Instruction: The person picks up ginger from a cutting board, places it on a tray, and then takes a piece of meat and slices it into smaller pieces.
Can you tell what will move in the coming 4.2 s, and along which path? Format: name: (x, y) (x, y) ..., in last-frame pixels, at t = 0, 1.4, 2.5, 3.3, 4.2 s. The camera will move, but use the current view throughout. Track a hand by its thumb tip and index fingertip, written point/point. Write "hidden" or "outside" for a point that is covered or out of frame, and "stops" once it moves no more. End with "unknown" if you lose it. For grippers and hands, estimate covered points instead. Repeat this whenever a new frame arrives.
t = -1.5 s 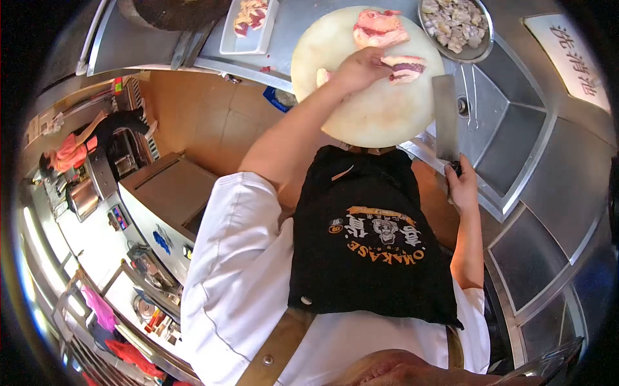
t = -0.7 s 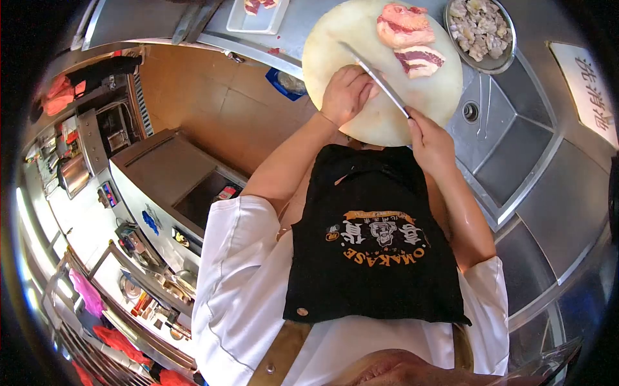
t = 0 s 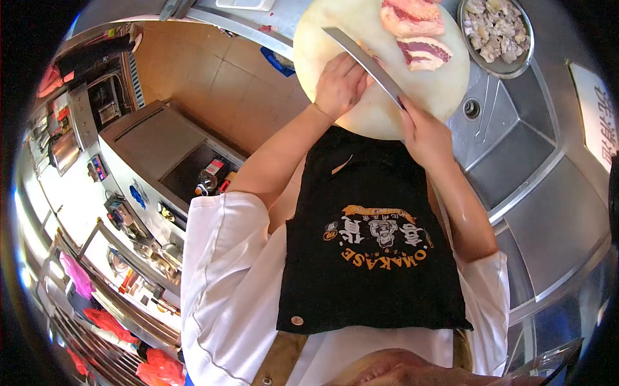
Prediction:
steel cleaver: (368, 65) (339, 33) (358, 21) (345, 41) (369, 70)
left hand: (368, 76)/(375, 61) (363, 72)/(367, 61) stops
right hand: (403, 116)/(402, 98) (376, 77)/(376, 62) (371, 47)/(372, 36) (378, 88)/(379, 74) (393, 114)/(394, 97)

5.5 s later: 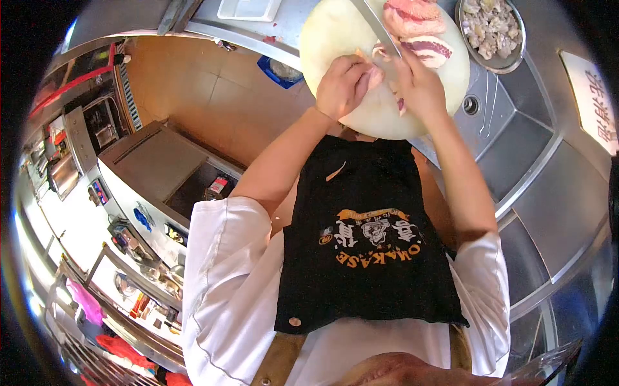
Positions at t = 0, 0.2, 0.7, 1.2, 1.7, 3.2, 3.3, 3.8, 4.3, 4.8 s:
steel cleaver: (375, 24) (391, 56) (365, 65) (346, 28) (362, 61) (344, 35) (353, 25) (350, 48) (344, 22) (346, 46)
right hand: (396, 61)/(393, 54) (417, 105)/(418, 90) (397, 111)/(397, 94) (373, 54)/(373, 44) (397, 108)/(396, 86) (377, 68)/(377, 58) (376, 52)/(376, 47) (388, 94)/(385, 75) (367, 48)/(367, 39) (385, 94)/(385, 80)

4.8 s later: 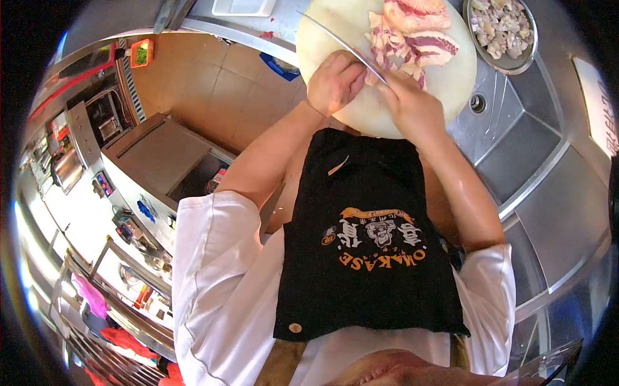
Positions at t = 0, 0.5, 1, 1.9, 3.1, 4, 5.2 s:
steel cleaver: (343, 43) (341, 21) (349, 45) (360, 59) (376, 73) (349, 45) (375, 74)
right hand: (385, 95)/(385, 79) (369, 50)/(370, 39) (387, 92)/(386, 71) (398, 112)/(399, 96) (407, 122)/(408, 109) (384, 97)/(385, 82) (403, 123)/(405, 107)

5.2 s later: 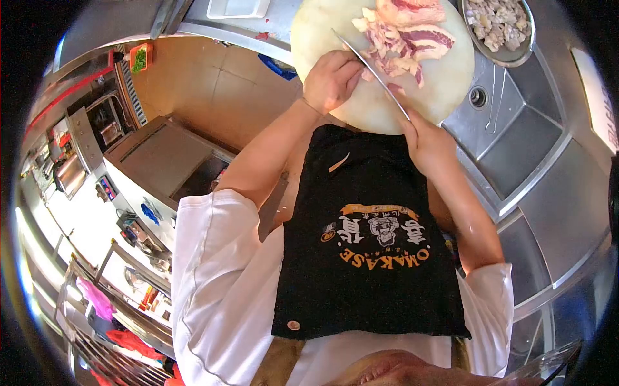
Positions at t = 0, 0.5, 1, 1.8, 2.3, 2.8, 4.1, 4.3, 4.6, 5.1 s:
steel cleaver: (370, 70) (342, 34) (356, 21) (364, 63) (336, 23) (359, 18) (445, 23) (474, 46) (445, 122) (440, 136)
small fatty meat piece: (367, 74) (361, 65) (364, 65) (363, 66) (378, 78) (393, 91) (394, 52) stops
left hand: (359, 72)/(362, 65) (355, 70)/(358, 62) (358, 70)/(361, 61) (358, 70)/(361, 62) (356, 71)/(360, 62) (383, 97)/(386, 89) (369, 75)/(363, 66) (371, 81)/(368, 69) (370, 81)/(364, 74) (429, 101)/(425, 90)
right hand: (400, 118)/(402, 103) (374, 82)/(375, 68) (382, 60)/(384, 48) (389, 110)/(390, 91) (372, 62)/(373, 57) (395, 57)/(394, 48) (457, 68)/(441, 76) (469, 94)/(455, 93) (438, 155)/(431, 156) (419, 164)/(445, 151)

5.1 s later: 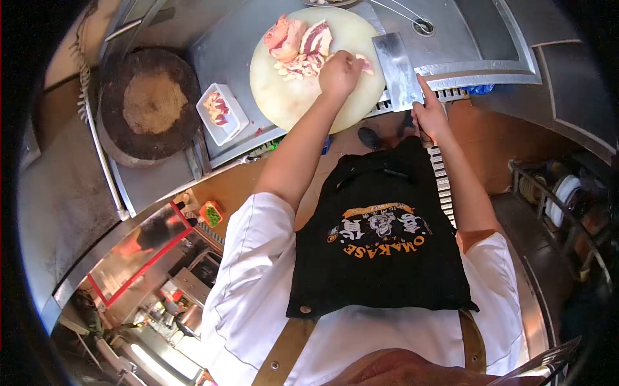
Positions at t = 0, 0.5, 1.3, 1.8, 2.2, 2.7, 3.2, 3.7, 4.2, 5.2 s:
steel cleaver: (398, 71) (390, 74) (386, 69) (388, 78) (385, 76) (382, 73) (374, 67) (382, 88) (411, 116) (371, 80)
left hand: (359, 63)/(351, 61) (374, 86)/(367, 60) unknown
right hand: (413, 104)/(417, 75) (405, 106)/(408, 79) (402, 97)/(404, 70) (405, 106)/(405, 79) (400, 101)/(401, 75) (398, 98)/(398, 70) (393, 96)/(393, 65) (398, 118)/(398, 86) (434, 144)/(430, 110) (389, 110)/(392, 78)

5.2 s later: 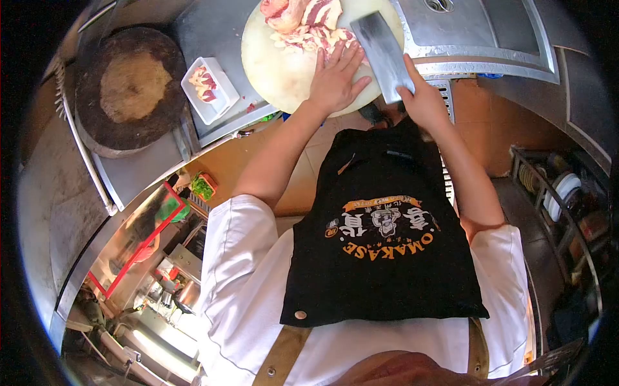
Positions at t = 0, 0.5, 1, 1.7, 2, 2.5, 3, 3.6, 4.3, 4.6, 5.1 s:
steel cleaver: (382, 56) (388, 71) (382, 65) (426, 81) (362, 56) (346, 83) (212, 100) (462, 46) (488, 52) outside outside
red-striped slab of meat: (322, 12) (322, 12) (322, 12) (322, 12) (322, 12) (322, 12) (322, 12) (322, 12) (326, 1) (333, 38) (300, 81)
small fatty meat piece: (313, 41) (313, 41) (313, 41) (336, 52) (336, 48) (316, 50) (199, 94) (202, 84) stops
left hand: (369, 80)/(361, 50) (372, 82)/(360, 51) (372, 82)/(359, 49) (325, 62)/(318, 55) (302, 37)/(289, 37) (331, 60)/(299, 52) (193, 76)/(192, 78) (234, 37)/(237, 39) (327, 11)/outside (316, 35)/(320, 28) (287, 83)/(279, 76)
right hand: (401, 91)/(406, 56) (403, 101)/(408, 67) (401, 99)/(402, 64) (444, 112)/(445, 78) (382, 87)/(384, 51) (364, 99)/(352, 62) (230, 103)/(217, 81) (475, 81)/(473, 78) (512, 73)/(512, 75) (517, 27)/(516, 26) (451, 23)/(443, 7)

